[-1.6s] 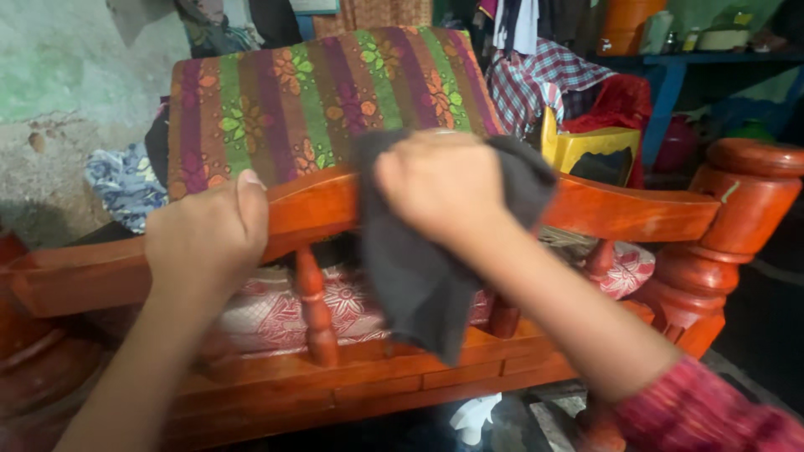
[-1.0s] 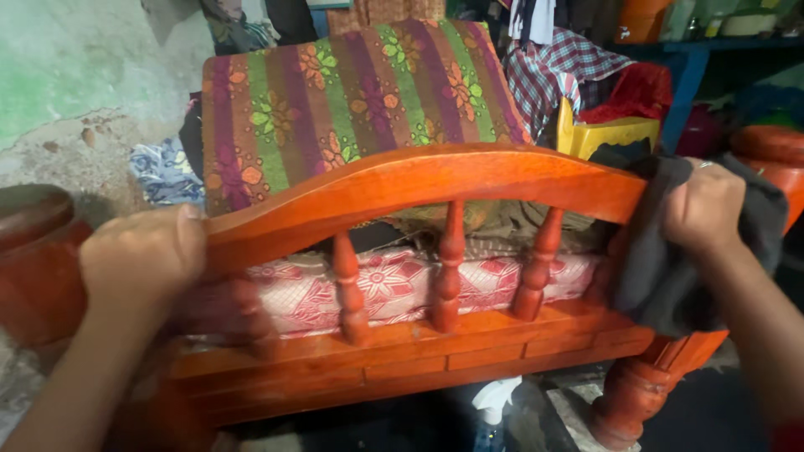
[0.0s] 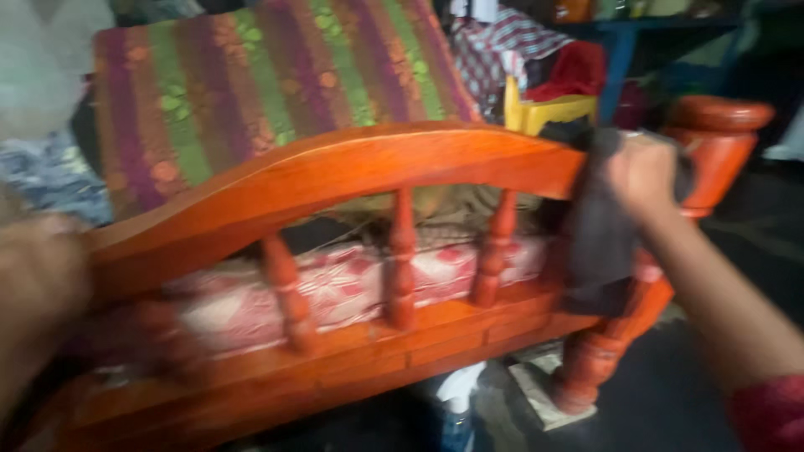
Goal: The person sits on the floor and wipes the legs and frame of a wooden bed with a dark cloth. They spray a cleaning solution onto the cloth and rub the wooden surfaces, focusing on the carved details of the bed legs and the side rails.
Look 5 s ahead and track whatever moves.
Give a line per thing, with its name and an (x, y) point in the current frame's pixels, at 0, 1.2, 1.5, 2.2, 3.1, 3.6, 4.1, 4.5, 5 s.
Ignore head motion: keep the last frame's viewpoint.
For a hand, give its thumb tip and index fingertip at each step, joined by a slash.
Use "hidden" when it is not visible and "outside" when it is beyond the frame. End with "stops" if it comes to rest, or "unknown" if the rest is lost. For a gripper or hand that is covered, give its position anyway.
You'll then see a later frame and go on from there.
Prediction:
dark grey cloth: (609, 220) (584, 200) (361, 250) (437, 218) (584, 214) (504, 233) (423, 215) (516, 235) (429, 201)
right hand: (597, 149)/(601, 147) (534, 132)/(538, 147) (278, 161)/(304, 164) (322, 141)/(345, 158) (571, 148)/(582, 117) (455, 204)/(468, 151) (371, 182)/(381, 119) (477, 216)/(501, 153) (358, 136)/(367, 133)

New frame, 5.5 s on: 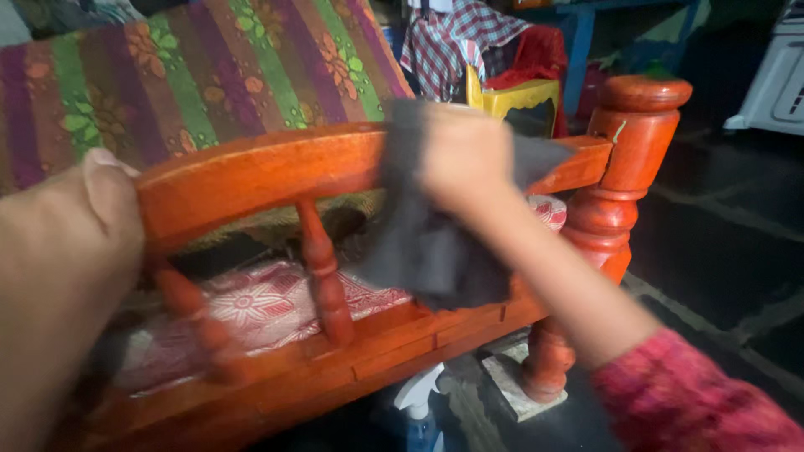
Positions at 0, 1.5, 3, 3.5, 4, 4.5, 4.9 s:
dark grey cloth: (440, 220) (612, 264) (504, 250) (558, 300) (596, 283) (511, 266) (556, 256)
left hand: (109, 171)/(111, 196) (103, 173)/(125, 196) (94, 163)/(119, 205) (104, 186)/(136, 193) (132, 179)/(154, 196) (132, 174)/(155, 181) (131, 173)/(165, 175)
right hand: (425, 139)/(434, 136) (502, 181)/(513, 171) (493, 206)/(497, 198) (546, 307)/(527, 293) (588, 241)/(577, 246) (521, 205)/(528, 200) (499, 187)/(524, 184)

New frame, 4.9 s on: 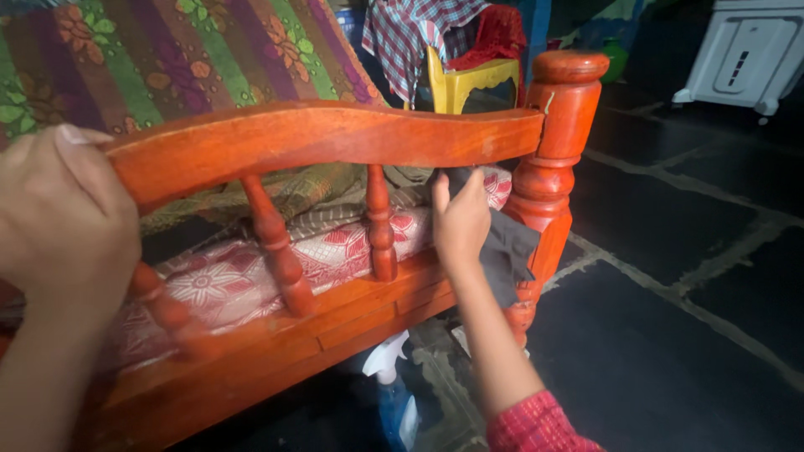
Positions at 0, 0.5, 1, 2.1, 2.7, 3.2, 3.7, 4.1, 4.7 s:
dark grey cloth: (492, 236) (482, 255) (453, 219) (316, 367) outside (545, 436) (369, 450) outside outside
blue spray bottle with white trigger: (394, 402) (394, 402) (394, 402) (394, 402) (394, 402) outside outside outside outside
left hand: (66, 171)/(102, 172) (64, 174)/(86, 188) (180, 179)/(136, 153) outside (393, 443)/(353, 398) (398, 419)/(392, 384) outside outside outside
right hand: (440, 176)/(463, 172) (432, 207)/(466, 191) (446, 224)/(457, 201) (280, 377)/(278, 349) outside/(183, 449) (563, 395)/(540, 392) (360, 395)/(343, 408) outside outside

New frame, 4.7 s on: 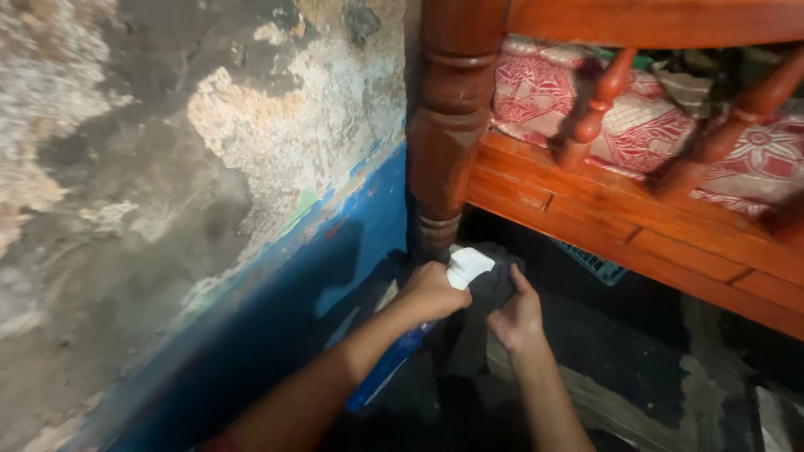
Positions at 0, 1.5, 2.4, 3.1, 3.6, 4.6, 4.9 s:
dark grey cloth: (484, 301) (475, 318) (562, 176) (514, 232) (579, 256) (553, 220) (474, 146)
blue spray bottle with white trigger: (408, 336) (427, 344) (458, 359) (473, 358) (502, 340) (553, 306) (553, 306)
left hand: (467, 297)/(455, 292) (465, 302)/(459, 300) (450, 368)/(448, 332) (501, 363)/(501, 332) (575, 329)/(555, 301) (434, 194)/(443, 189) (487, 99)/(479, 54)
right hand: (514, 265)/(488, 262) (502, 275)/(477, 273) (541, 189)/(587, 156) (544, 226)/(534, 199) (643, 218)/(621, 197) (606, 181)/(604, 163) (489, 149)/(501, 110)

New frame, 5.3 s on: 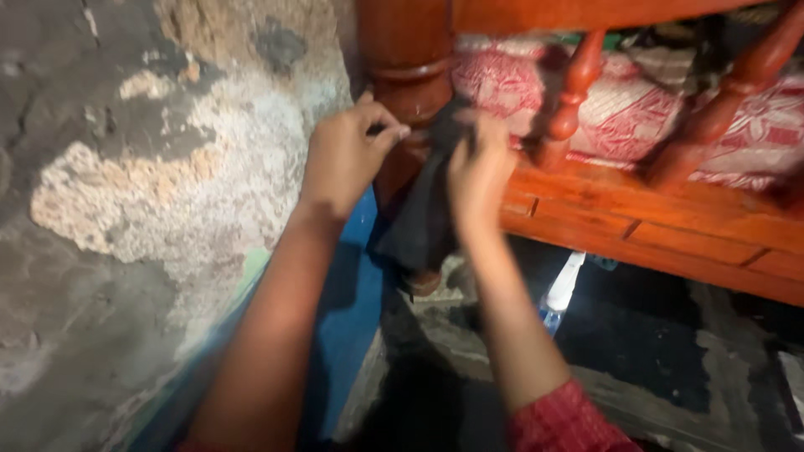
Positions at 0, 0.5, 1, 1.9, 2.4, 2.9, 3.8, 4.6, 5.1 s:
dark grey cloth: (430, 201) (455, 307) (443, 257) (408, 277) (428, 281) (499, 353) (441, 361) (445, 287) (438, 276)
left hand: (405, 128)/(392, 126) (414, 146)/(386, 128) (403, 229)/(397, 210) (402, 302)/(406, 294) (408, 301)/(409, 289) (505, 380)/(490, 340) (430, 288)/(428, 282) (413, 256)/(410, 266) (409, 251)/(403, 258)
right hand: (471, 135)/(461, 113) (467, 291)/(471, 273) (436, 264)/(437, 250) (412, 285)/(407, 267) (423, 289)/(418, 276) (513, 311)/(495, 302) (468, 324)/(449, 283) (465, 212)/(469, 204) (460, 210)/(471, 201)

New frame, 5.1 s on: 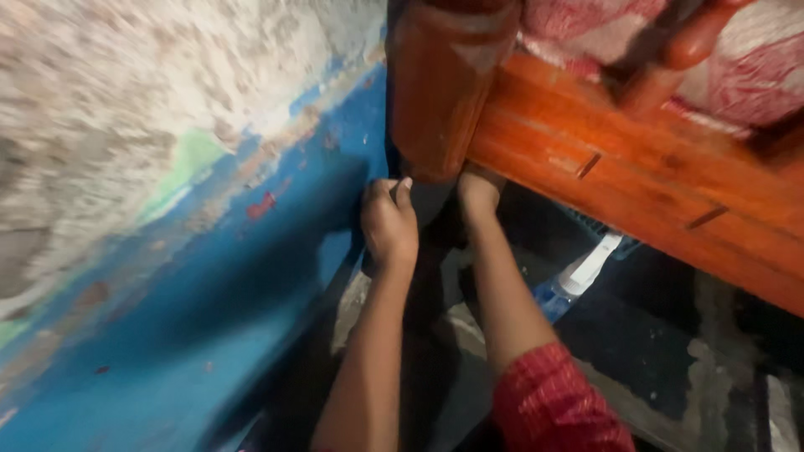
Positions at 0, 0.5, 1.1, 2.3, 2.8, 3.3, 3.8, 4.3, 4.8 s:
dark grey cloth: (431, 220) (423, 221) (427, 262) (413, 223) (404, 225) (416, 234) (389, 235) (401, 231) (422, 241)
left hand: (407, 181)/(397, 189) (389, 181)/(382, 188) (415, 221)/(411, 221) (411, 245)/(418, 224) (414, 239)/(407, 217) (436, 248)/(430, 223) (398, 228)/(383, 215) (400, 205)/(392, 197) (398, 200)/(389, 193)
right hand: (476, 150)/(490, 142) (456, 189)/(454, 194) (449, 221)/(443, 215) (427, 227)/(431, 216) (412, 230)/(415, 219) (428, 232)/(432, 219) (405, 265)/(397, 222) (419, 252)/(403, 208) (436, 307)/(427, 279)

